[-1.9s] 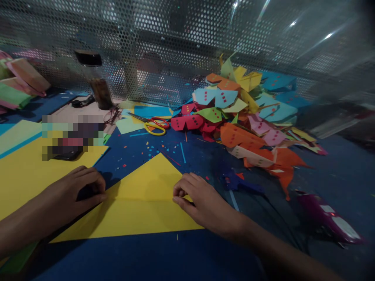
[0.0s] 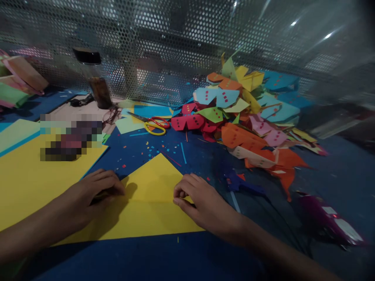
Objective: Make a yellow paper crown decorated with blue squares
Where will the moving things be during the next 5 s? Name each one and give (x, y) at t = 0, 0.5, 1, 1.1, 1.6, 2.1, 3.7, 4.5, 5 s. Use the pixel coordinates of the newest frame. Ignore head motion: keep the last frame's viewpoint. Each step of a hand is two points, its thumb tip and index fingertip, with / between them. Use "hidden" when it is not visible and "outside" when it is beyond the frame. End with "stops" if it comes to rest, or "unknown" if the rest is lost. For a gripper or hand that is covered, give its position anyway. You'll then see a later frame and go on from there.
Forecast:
left hand: (116, 192)/(121, 198) (108, 191)/(120, 198) (131, 192)/(127, 199) (130, 192)/(128, 197) (139, 196)/(137, 199) (138, 194)/(138, 198) (103, 186)/(119, 186) (120, 182)/(119, 186) unknown
right hand: (176, 198)/(176, 200) (177, 197)/(178, 200) (176, 197)/(177, 199) (177, 197)/(177, 200) (176, 197)/(176, 198) (175, 198)/(176, 200) (183, 198)/(179, 201) (209, 200)/(187, 201) (214, 199)/(187, 198)

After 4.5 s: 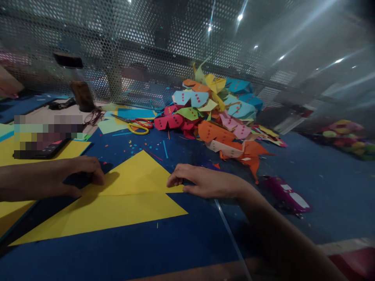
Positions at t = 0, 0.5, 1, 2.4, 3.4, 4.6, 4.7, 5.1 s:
right hand: (189, 187)/(168, 189) (193, 185)/(168, 187) (168, 195)/(168, 191) (156, 192)/(158, 192) (159, 189)/(162, 191) (161, 188)/(163, 190) stops

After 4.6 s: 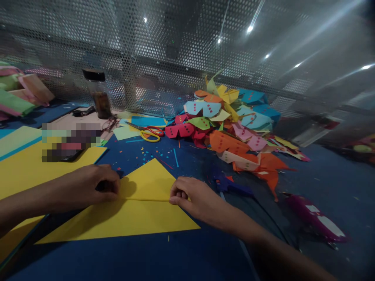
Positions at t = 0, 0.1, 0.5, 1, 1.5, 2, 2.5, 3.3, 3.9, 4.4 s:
left hand: (113, 191)/(113, 195) (112, 191)/(112, 195) (112, 191)/(107, 196) (112, 189)/(108, 197) (110, 188)/(105, 198) (110, 189)/(102, 198) (110, 189)/(103, 197) (111, 191)/(106, 197) (118, 194)/(114, 202) (135, 191)/(125, 198)
right hand: (171, 199)/(173, 201) (171, 199)/(173, 200) (174, 199)/(176, 200) (173, 199)/(176, 202) (173, 198)/(177, 202) (173, 198)/(179, 202) stops

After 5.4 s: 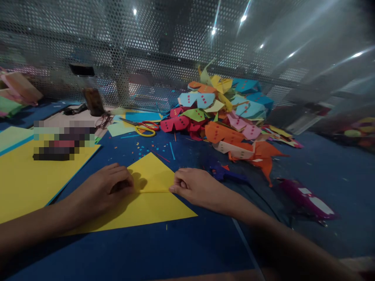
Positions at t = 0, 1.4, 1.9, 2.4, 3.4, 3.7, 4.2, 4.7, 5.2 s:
left hand: (132, 184)/(129, 192) (124, 188)/(148, 191) (123, 189)/(147, 192) (125, 188)/(147, 191) (124, 188)/(146, 191) (124, 189)/(146, 191) (122, 188)/(147, 192) stops
right hand: (172, 186)/(180, 190) (171, 185)/(180, 190) (167, 187)/(172, 189) (167, 188)/(174, 190) (176, 191)/(181, 191) (177, 191)/(183, 190) (181, 192)/(188, 191) (184, 192)/(191, 191) (187, 192)/(195, 191)

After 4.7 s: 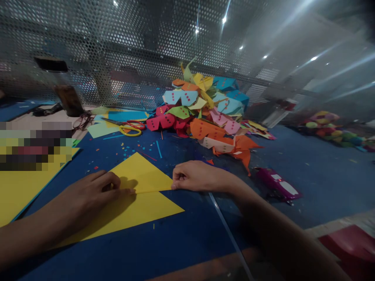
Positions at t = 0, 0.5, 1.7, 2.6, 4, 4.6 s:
left hand: (106, 193)/(133, 192) (105, 192)/(133, 193) (108, 191)/(135, 192) (107, 192)/(133, 192) (113, 192)/(135, 194) (114, 197)/(134, 197)
right hand: (172, 188)/(178, 187) (175, 188)/(182, 187) (179, 188)/(186, 185) (190, 186)/(179, 185) (154, 186)/(147, 189) (154, 193)/(141, 193)

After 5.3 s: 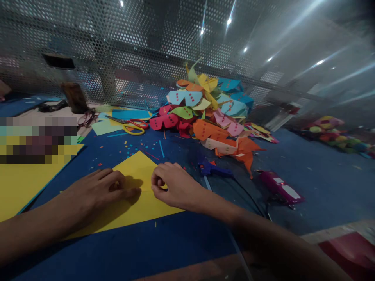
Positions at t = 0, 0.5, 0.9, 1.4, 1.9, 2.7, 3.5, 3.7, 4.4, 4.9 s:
left hand: (115, 191)/(138, 193) (116, 191)/(138, 191) (116, 192)/(138, 191) (117, 192)/(138, 192) (116, 195)/(139, 194) (113, 191)/(138, 191) (114, 186)/(139, 189) (119, 183)/(136, 188) (131, 183)/(129, 188) (124, 185)/(125, 189)
right hand: (155, 185)/(156, 187) (166, 186)/(161, 188) (173, 186)/(161, 186) (144, 189)/(151, 187) (160, 187)/(156, 186) (185, 185)/(165, 188) (158, 184)/(158, 185) (155, 184)/(157, 186) (150, 187)/(156, 186) (152, 186)/(156, 185)

